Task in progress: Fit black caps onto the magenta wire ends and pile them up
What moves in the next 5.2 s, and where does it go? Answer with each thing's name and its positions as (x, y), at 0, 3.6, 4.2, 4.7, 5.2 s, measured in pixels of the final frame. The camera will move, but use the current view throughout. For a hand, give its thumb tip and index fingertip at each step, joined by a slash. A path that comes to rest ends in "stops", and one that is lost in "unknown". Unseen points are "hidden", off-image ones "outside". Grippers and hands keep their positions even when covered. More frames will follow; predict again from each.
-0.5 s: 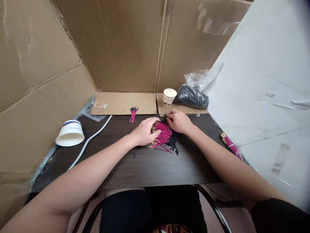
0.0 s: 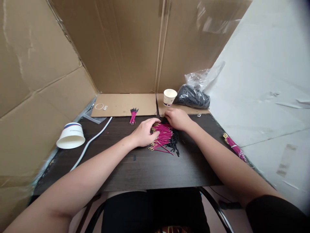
right hand: (167, 116)/(167, 119) (163, 131)/(163, 133) (163, 131)/(164, 133) (160, 133)/(159, 134) (161, 133)/(159, 132)

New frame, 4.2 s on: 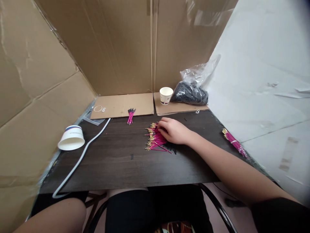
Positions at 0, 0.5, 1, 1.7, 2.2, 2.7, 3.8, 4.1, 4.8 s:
right hand: (159, 130)/(161, 132) (157, 132)/(156, 133) (158, 132)/(156, 131) (160, 131)/(160, 133) (163, 123)/(163, 124) (162, 121)/(163, 123) (164, 120)/(165, 122) (163, 120)/(165, 122) (162, 121)/(163, 124)

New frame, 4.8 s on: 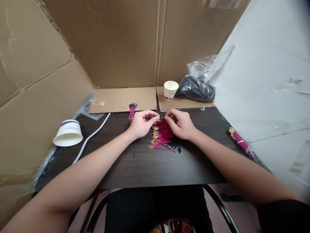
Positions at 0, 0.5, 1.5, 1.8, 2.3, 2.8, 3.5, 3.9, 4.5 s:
single magenta wire: (163, 119) (162, 120) (163, 116) (161, 116) (135, 111) (136, 111) hidden hidden hidden
small black cap: hidden (160, 118) (165, 108) (163, 107) (136, 104) (137, 104) hidden hidden hidden
left hand: (161, 119)/(159, 118) (161, 119)/(159, 117) (163, 124)/(163, 124) (162, 123)/(161, 125) (137, 114)/(134, 116) (136, 114)/(133, 115) (149, 125)/(151, 123) (152, 123)/(154, 123) (158, 124)/(157, 125)
right hand: (166, 118)/(166, 121) (165, 119)/(166, 121) (162, 115)/(163, 118) (163, 116)/(162, 118) (163, 122)/(162, 123) (163, 123)/(162, 124) (163, 127)/(162, 129) (163, 126)/(163, 128) (170, 115)/(170, 116)

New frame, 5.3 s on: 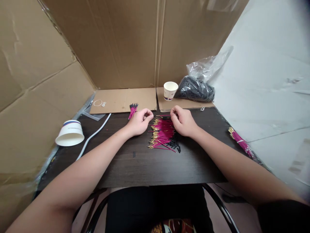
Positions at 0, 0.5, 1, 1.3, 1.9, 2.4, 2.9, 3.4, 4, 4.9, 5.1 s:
single magenta wire: (164, 116) (163, 116) (162, 118) (162, 118) (162, 118) (162, 116) (163, 110) (163, 114) (140, 109) (139, 110) hidden
small black cap: hidden hidden hidden hidden (156, 118) (155, 115) (160, 103) (166, 106) (140, 101) (140, 105) hidden
left hand: (152, 117)/(152, 118) (153, 117)/(152, 118) (155, 119)/(154, 120) (155, 119)/(154, 120) (154, 119)/(154, 120) (152, 116)/(153, 114) (152, 120)/(154, 120) (162, 123)/(160, 125) (140, 114)/(139, 117) (141, 116)/(138, 118) (147, 117)/(146, 118)
right hand: (172, 115)/(173, 117) (171, 115)/(172, 117) (166, 118)/(167, 120) (166, 118)/(168, 120) (167, 117)/(167, 120) (167, 115)/(167, 118) (164, 114)/(165, 117) (161, 117)/(162, 120) (163, 121)/(163, 122) (169, 119)/(169, 119) (168, 120)/(167, 120)

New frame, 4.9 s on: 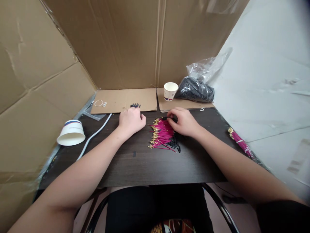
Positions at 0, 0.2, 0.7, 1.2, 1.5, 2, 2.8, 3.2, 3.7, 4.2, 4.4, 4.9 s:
single magenta wire: hidden hidden hidden hidden hidden hidden hidden (163, 122) (166, 112) (162, 116) (162, 116) (164, 115)
left hand: (141, 116)/(138, 118) (147, 117)/(146, 118) (155, 121)/(156, 119) (161, 124)/(162, 123) (157, 120)/(158, 122) (160, 123)/(161, 124) (156, 119)/(155, 121) (160, 122)/(159, 123) (164, 127)/(163, 125) (171, 140)/(171, 142) (171, 139)/(171, 141) (156, 117)/(154, 117)
right hand: (169, 119)/(169, 119) (168, 120)/(167, 120) (169, 121)/(168, 122) (164, 123)/(165, 123) (172, 116)/(172, 117) (165, 123)/(164, 123) (171, 120)/(168, 117) (164, 123)/(163, 125) (171, 115)/(168, 115) (168, 119)/(166, 121) (168, 119)/(166, 121) (172, 116)/(170, 118)

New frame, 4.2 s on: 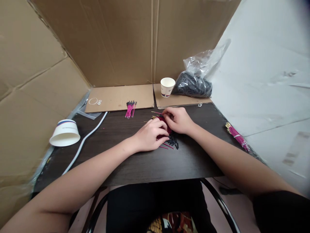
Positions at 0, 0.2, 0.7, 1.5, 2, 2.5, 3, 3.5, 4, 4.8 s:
left hand: (168, 137)/(169, 139) (169, 137)/(169, 138) (152, 114)/(151, 115) (153, 115)/(152, 115) (154, 115)/(154, 116) (155, 116)/(155, 116) (155, 115)/(156, 117) (156, 118)/(154, 113) (158, 116)/(157, 116) (159, 116)/(156, 115)
right hand: (165, 116)/(163, 117) (165, 116)/(163, 118) (169, 113)/(167, 115) (169, 113)/(168, 115) (169, 113)/(167, 116) (169, 114)/(167, 116) (169, 114)/(166, 116) (167, 111)/(165, 113) (159, 115)/(160, 118) (159, 119)/(161, 123)

